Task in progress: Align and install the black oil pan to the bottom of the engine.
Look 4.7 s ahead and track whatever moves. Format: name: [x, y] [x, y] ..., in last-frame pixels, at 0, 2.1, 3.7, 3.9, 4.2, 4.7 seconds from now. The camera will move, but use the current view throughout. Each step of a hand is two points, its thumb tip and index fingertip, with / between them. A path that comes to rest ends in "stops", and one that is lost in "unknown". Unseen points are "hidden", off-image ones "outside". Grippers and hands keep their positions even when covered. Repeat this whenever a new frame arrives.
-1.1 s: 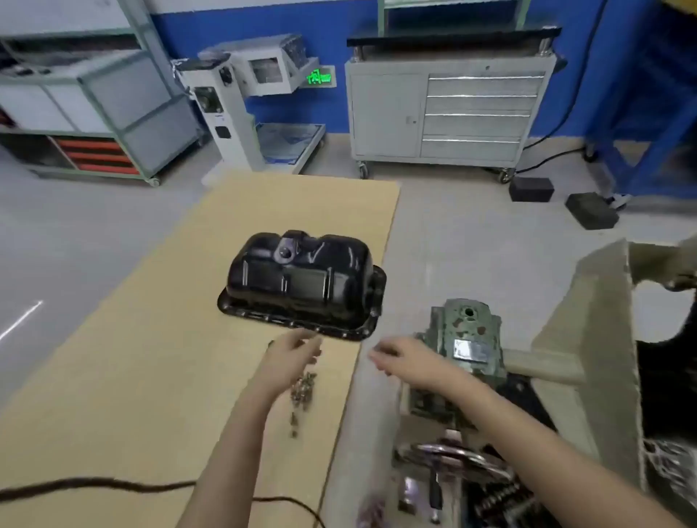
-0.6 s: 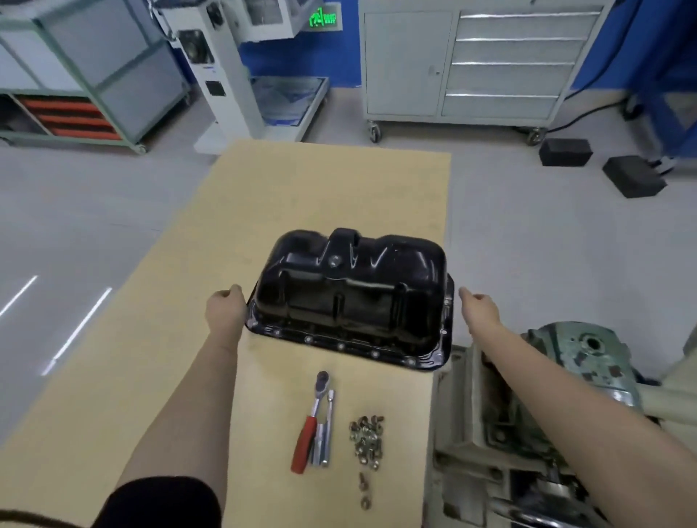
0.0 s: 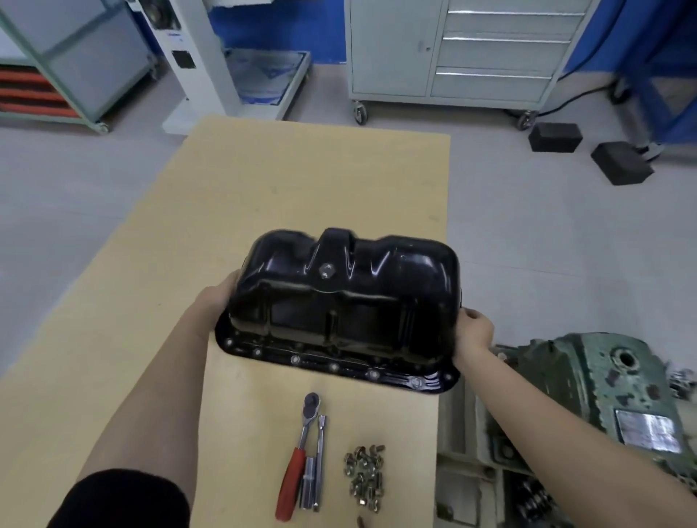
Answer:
black oil pan: [342, 307] hidden outside outside outside outside
left hand: [247, 273]/[248, 295] outside outside outside outside outside

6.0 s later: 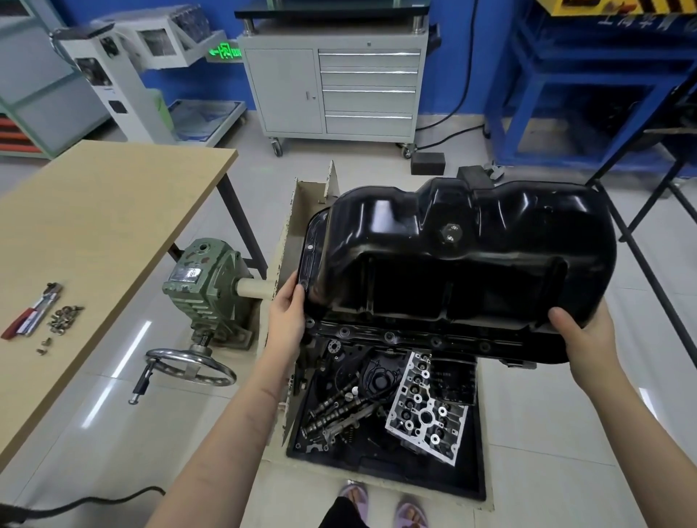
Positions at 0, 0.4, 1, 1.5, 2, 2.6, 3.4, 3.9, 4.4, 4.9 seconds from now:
black oil pan: [457, 272] [460, 272] [459, 271] [453, 269] [441, 265] [434, 266] [413, 263] [431, 267] [439, 273] [466, 276]
left hand: [301, 285]/[298, 271] [303, 282]/[304, 268] [302, 284]/[306, 268] [323, 277]/[299, 255] [347, 287]/[317, 258] [332, 286]/[305, 264] [335, 286]/[307, 260] [348, 285]/[313, 258] [360, 291]/[325, 256] [368, 294]/[331, 255]
right hand: [541, 308]/[549, 274] [550, 305]/[555, 272] [551, 306]/[555, 273] [554, 299]/[551, 270] [539, 306]/[566, 275] [539, 306]/[577, 286] [602, 316]/[602, 295] [571, 324]/[561, 311] [577, 324]/[568, 309] [405, 285]/[416, 236]

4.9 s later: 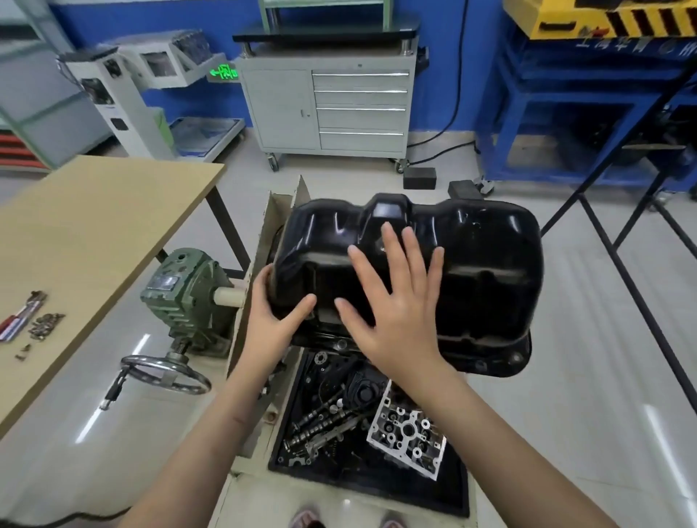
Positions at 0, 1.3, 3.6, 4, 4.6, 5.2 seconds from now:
black oil pan: [405, 281] [358, 267] hidden [349, 262] [376, 265] [384, 268]
left hand: [314, 298]/[286, 261] [180, 369]/[178, 368] unknown
right hand: [342, 289]/[353, 243] [345, 258]/[366, 229] unknown

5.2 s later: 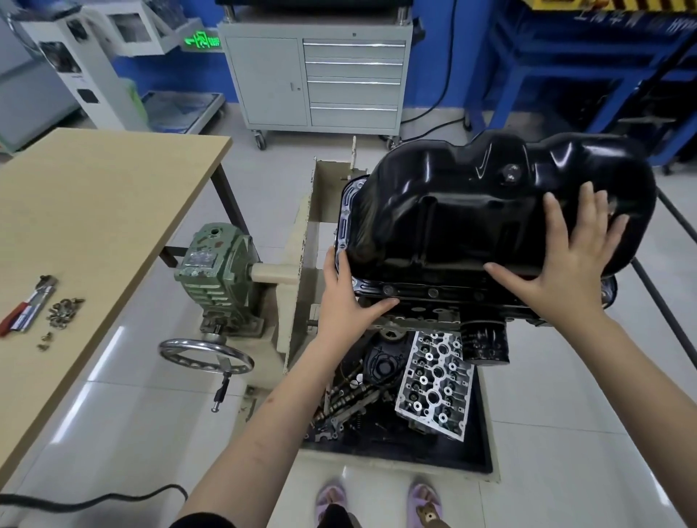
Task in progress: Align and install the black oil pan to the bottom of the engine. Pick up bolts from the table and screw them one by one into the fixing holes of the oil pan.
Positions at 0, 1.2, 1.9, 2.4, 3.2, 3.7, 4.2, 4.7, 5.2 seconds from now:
black oil pan: [492, 223] [486, 219] [370, 217] stops
left hand: [398, 297]/[342, 243] [348, 288]/[341, 258] [180, 290]/[181, 276] [36, 347]/[22, 345] [48, 331]/[41, 341] [52, 294]/[63, 298] [52, 329]/[47, 320] [60, 326]/[67, 316] [60, 319]/[53, 320]
right hand: [488, 254]/[548, 191] [450, 265]/[496, 210] [187, 293]/[185, 288] [77, 314]/[92, 299] [78, 329]/[89, 324] [64, 298]/[40, 302] [91, 313]/[75, 316] [76, 321]/[66, 315] [73, 317]/[66, 320]

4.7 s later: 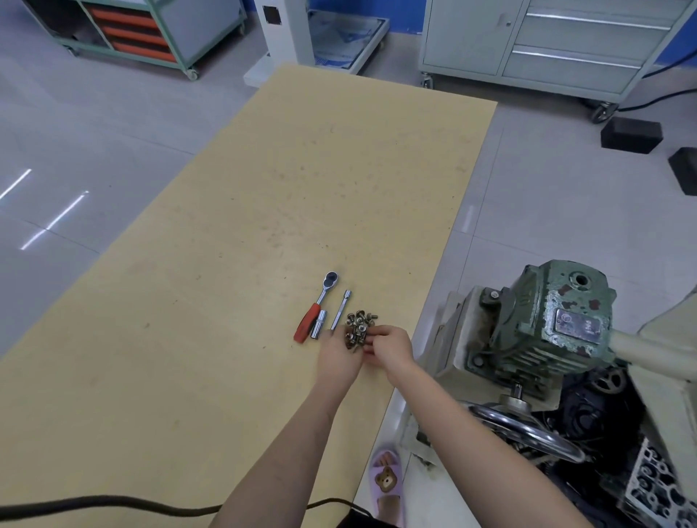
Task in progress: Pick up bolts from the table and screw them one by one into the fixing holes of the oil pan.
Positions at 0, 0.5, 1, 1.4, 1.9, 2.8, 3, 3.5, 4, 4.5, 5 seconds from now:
handful of metal bolts: [358, 332] [359, 332] [355, 344] [366, 346] [381, 357] [385, 358] [388, 352] [637, 376] outside outside outside
left hand: [358, 346]/[358, 332] [360, 339]/[359, 342] [331, 322]/[354, 336] [342, 339]/[348, 342] [356, 337]/[356, 329] [375, 344]/[374, 344] [388, 338]/[389, 337] outside/[675, 364] outside outside outside
right hand: [374, 344]/[360, 332] [369, 338]/[358, 336] [341, 330]/[352, 337] [359, 335]/[359, 334] [380, 331]/[363, 343] [385, 332]/[377, 344] [390, 324]/[377, 335] [626, 348]/[610, 348] outside outside outside

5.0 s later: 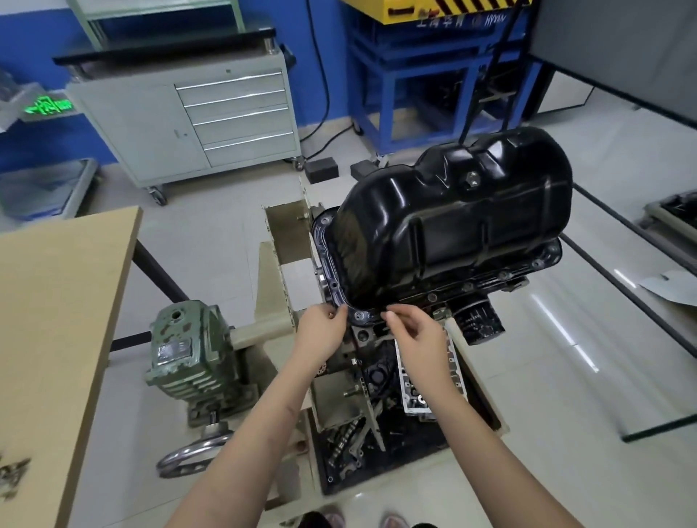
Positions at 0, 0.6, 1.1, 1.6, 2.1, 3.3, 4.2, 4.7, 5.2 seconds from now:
small metal bolt: [383, 315] [381, 317] [433, 298] [440, 296] [449, 293] [417, 301] [361, 315] stops
left hand: [342, 300]/[333, 328] [339, 305]/[336, 323] [339, 305]/[339, 323] [338, 304]/[342, 325] [351, 305]/[352, 332] [352, 327]/[371, 338] [353, 315]/[361, 345] [348, 309]/[353, 335] [347, 305]/[352, 332]
right hand: [386, 313]/[382, 309] [384, 314]/[381, 309] [434, 290]/[426, 294] [439, 286]/[436, 294] [445, 281]/[443, 288] [416, 293]/[414, 296] [363, 315]/[363, 308] stops

